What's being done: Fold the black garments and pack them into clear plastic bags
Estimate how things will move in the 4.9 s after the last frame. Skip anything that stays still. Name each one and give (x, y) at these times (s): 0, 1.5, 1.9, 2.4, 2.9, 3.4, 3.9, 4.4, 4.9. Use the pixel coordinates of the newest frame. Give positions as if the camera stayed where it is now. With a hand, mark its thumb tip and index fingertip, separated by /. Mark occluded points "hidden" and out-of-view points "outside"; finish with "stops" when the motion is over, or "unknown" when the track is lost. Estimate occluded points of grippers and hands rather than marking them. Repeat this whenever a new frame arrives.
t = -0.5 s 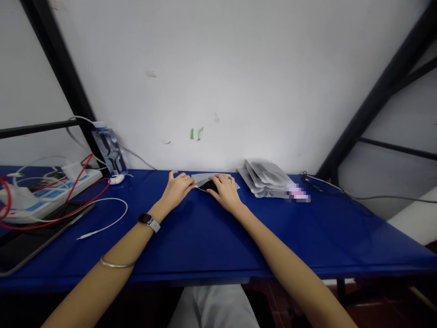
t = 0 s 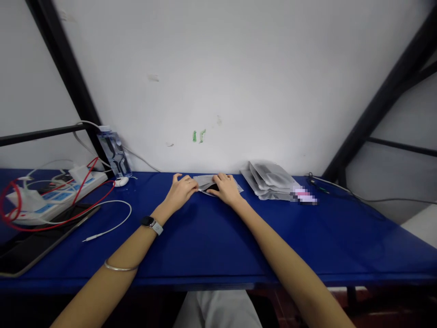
clear plastic bag: (213, 182) (202, 177) (199, 178) (203, 178) (230, 158) (270, 174) (268, 175) (266, 180) (267, 175)
black garment: (212, 186) (203, 179) (200, 178) (205, 180) (233, 161) hidden hidden hidden hidden
left hand: (197, 187)/(197, 190) (184, 173)/(186, 175) (173, 169)/(175, 170) (183, 172)/(185, 172) (178, 170)/(176, 164) (183, 174)/(182, 168) (185, 176)/(186, 172) (187, 179)/(189, 176) (196, 195)/(197, 186)
right hand: (209, 189)/(213, 181) (218, 178)/(219, 178) (224, 177)/(224, 179) (216, 185)/(212, 176) (246, 162)/(246, 159) (259, 176)/(262, 169) (258, 167)/(257, 165) (255, 174)/(255, 171) (252, 167)/(253, 157)

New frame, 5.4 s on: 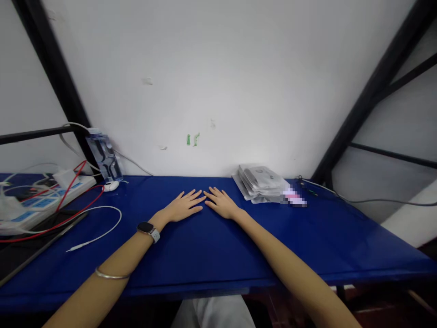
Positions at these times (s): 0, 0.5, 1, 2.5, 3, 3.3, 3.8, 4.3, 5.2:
clear plastic bag: (261, 177) (261, 177) (261, 177) (188, 191) (187, 189) (191, 186) (203, 182) (202, 184) (194, 192)
black garment: hidden hidden hidden hidden hidden hidden (203, 184) (208, 187) (210, 198)
right hand: (205, 202)/(204, 192) (206, 202)/(204, 192) (210, 196)/(209, 186) (208, 203)/(208, 203) (207, 198)/(207, 200) (214, 191)/(210, 191) (231, 184)/(226, 182) (216, 189)/(214, 183) (224, 198)/(212, 195)

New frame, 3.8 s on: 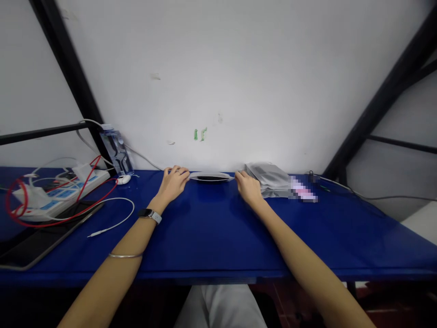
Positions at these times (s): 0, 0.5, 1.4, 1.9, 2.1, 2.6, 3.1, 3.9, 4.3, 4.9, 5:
clear plastic bag: (211, 176) (211, 177) (203, 185) (165, 186) (164, 187) (158, 183) stops
black garment: (211, 179) (217, 181) (216, 192) (220, 188) (225, 187) (215, 196) (206, 184) (206, 204) (211, 212) hidden hidden
left hand: (188, 178)/(191, 178) (202, 181)/(204, 180) (184, 192)/(200, 186) (173, 205)/(166, 194) (183, 197)/(181, 179) (208, 194)/(216, 189) (198, 181)/(198, 179) (187, 170)/(188, 168) (183, 240)/(188, 219) (179, 171)/(176, 176) (179, 161)/(178, 166)
right hand: (239, 179)/(234, 177) (224, 184)/(222, 177) (232, 193)/(219, 190) (237, 191)/(227, 184) (240, 187)/(231, 181) (228, 186)/(224, 177) (211, 195)/(215, 185) (241, 176)/(240, 170) (246, 214)/(242, 205) (268, 162)/(264, 166) (269, 154)/(265, 159)

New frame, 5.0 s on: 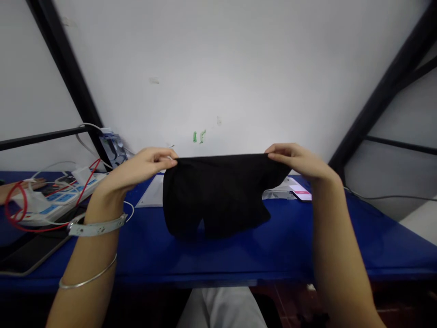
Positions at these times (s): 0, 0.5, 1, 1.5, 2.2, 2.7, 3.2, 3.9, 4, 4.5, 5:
black garment: hidden (220, 193) (216, 202) stops
clear plastic bag: (266, 176) (266, 176) (266, 176) (259, 174) (207, 183) (205, 185) (208, 185) (204, 183) (206, 183) (203, 184) (140, 155)
black garment: hidden hidden hidden hidden (206, 184) (208, 186) (210, 187) (209, 177) (211, 178) (215, 175) (230, 175)
left hand: (178, 164)/(177, 169) (182, 177)/(184, 174) (176, 183)/(176, 178) (182, 181)/(181, 174) (193, 169)/(194, 171) (214, 184)/(220, 181) (203, 178)/(204, 179) (189, 170)/(190, 169) (192, 171)/(193, 171) (189, 167)/(189, 168) (123, 153)/(120, 152)
right hand: (267, 157)/(263, 161) (226, 183)/(224, 173) (218, 189)/(218, 178) (266, 172)/(261, 168) (231, 174)/(232, 173) (223, 182)/(218, 184) (228, 179)/(225, 181) (223, 179)/(219, 175) (216, 182)/(217, 173) (220, 177)/(217, 173) (237, 170)/(235, 167)

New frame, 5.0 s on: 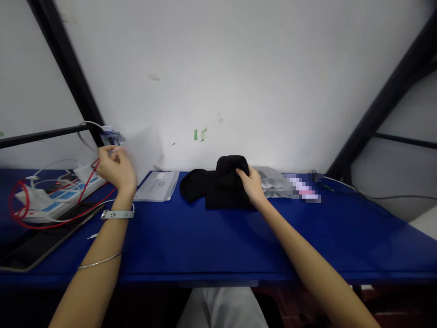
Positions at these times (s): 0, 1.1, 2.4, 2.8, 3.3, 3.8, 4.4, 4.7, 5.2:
clear plastic bag: (140, 153) (150, 185) stops
black garment: (231, 173) (215, 187) (214, 190) (218, 200) (222, 203) (262, 220) hidden (220, 174) (216, 186)
left hand: (123, 151)/(120, 149) (205, 183)/(206, 173) (203, 183)/(202, 185) (200, 176)/(200, 177) (209, 170)/(205, 166) (226, 218)/(223, 211) (169, 165)/(166, 169) (180, 138)/(178, 140) (202, 190)/(201, 180)
right hand: (239, 168)/(236, 165) (226, 182)/(220, 173) (231, 187)/(224, 185) (242, 183)/(237, 185) (263, 129)/(255, 132) (255, 153)/(251, 147) (291, 174)/(287, 176) (268, 140)/(264, 142) (217, 191)/(219, 181)

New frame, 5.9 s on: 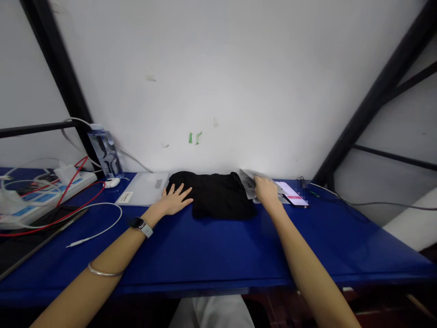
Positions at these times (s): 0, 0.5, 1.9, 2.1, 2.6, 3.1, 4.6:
clear plastic bag: (257, 182) (202, 187) (208, 185) (206, 185) (206, 185) (206, 185) (139, 188)
black garment: hidden (203, 188) (208, 186) (207, 189) (210, 192) (217, 189) (209, 187)
right hand: (262, 185)/(256, 182) (215, 201)/(210, 196) (234, 190)/(232, 195) (227, 195)/(223, 193) (214, 198)/(214, 186) (224, 190)/(217, 183) (231, 189)/(220, 184)

